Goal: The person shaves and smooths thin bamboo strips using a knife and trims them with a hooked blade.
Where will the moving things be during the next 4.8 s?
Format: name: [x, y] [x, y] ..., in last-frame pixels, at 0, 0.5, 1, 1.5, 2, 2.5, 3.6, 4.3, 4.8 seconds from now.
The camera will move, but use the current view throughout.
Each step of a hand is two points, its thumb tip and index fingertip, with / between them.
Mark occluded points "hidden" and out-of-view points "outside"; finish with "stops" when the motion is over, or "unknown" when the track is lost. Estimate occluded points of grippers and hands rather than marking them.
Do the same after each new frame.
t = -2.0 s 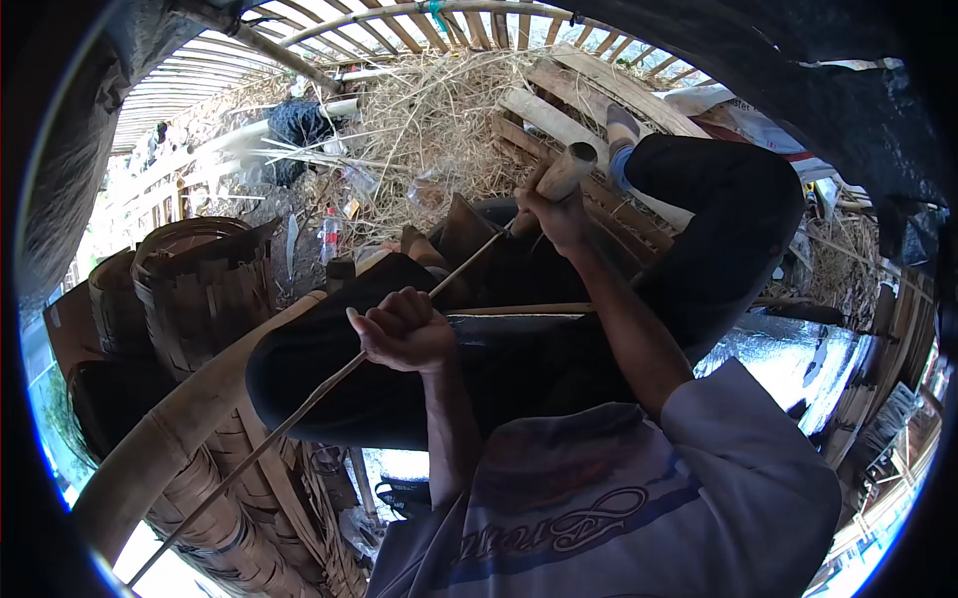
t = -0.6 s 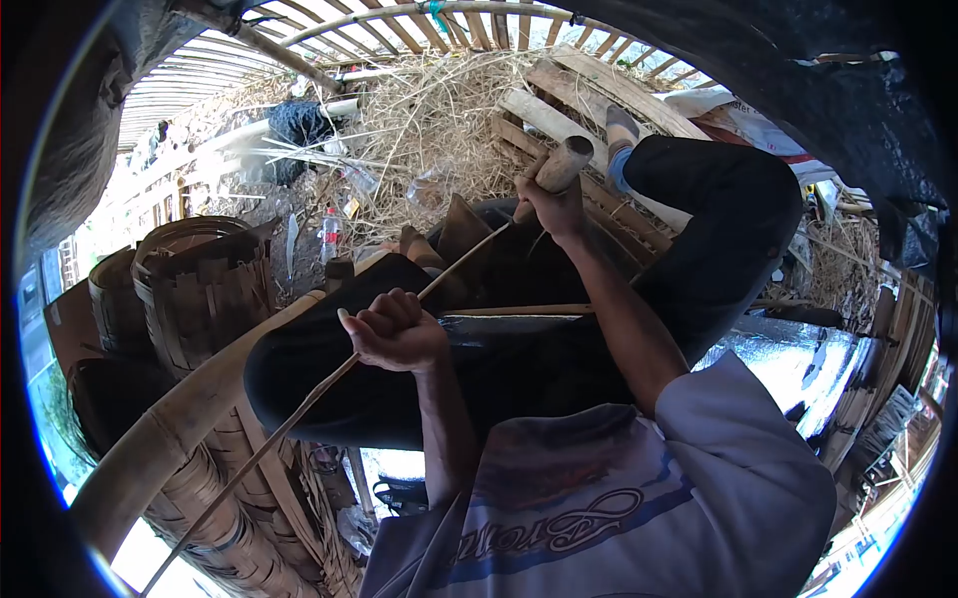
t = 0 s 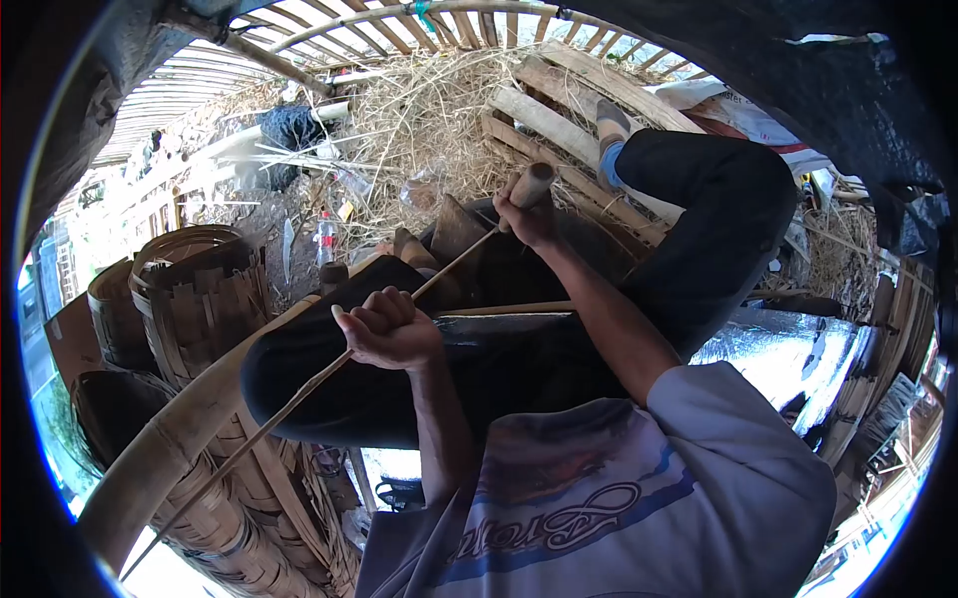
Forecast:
wooden-handled knife: [522, 199] [533, 170] [529, 176] [523, 192] [518, 191] [535, 181] [537, 183] [530, 185] [538, 181]
right hand: [499, 197]/[505, 198] [504, 177]/[511, 179] [490, 178]/[502, 180] [495, 192]/[508, 192] [491, 194]/[499, 194] [496, 176]/[509, 182] [510, 187]/[517, 188] [507, 182]/[516, 182] [504, 181]/[514, 185]

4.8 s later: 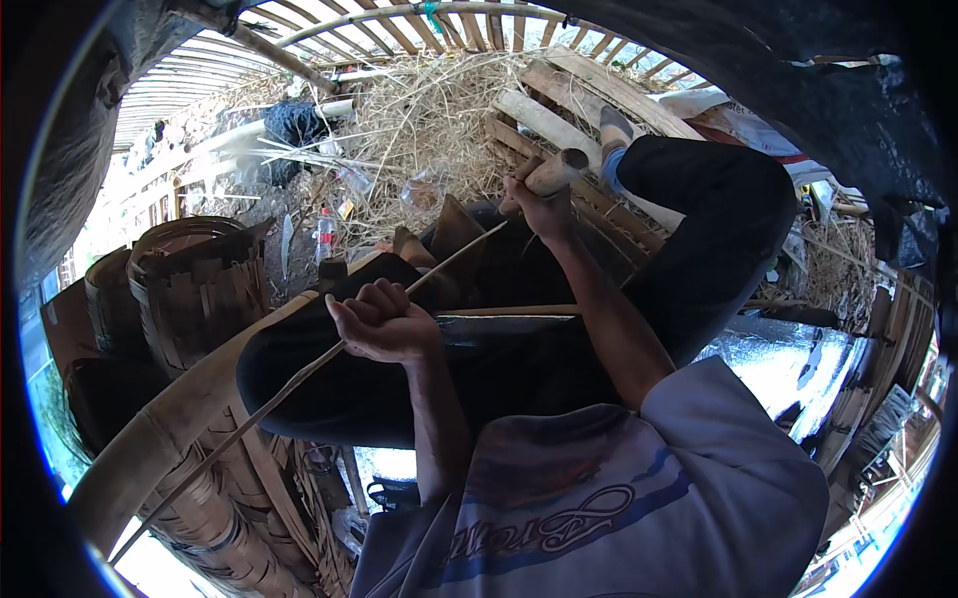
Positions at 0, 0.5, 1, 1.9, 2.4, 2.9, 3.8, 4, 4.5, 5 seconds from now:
wooden-handled knife: [542, 182] [526, 197] [524, 186] [522, 195] [513, 217] [520, 203] [554, 179] [540, 194] [552, 158] [548, 165]
right hand: [508, 181]/[518, 185] [504, 195]/[514, 198] [499, 195]/[507, 198] [493, 199]/[501, 203] [495, 219]/[503, 221] [499, 206]/[510, 210] [532, 188]/[539, 193] [521, 201]/[530, 205] [521, 165]/[531, 164] [514, 175]/[527, 175]

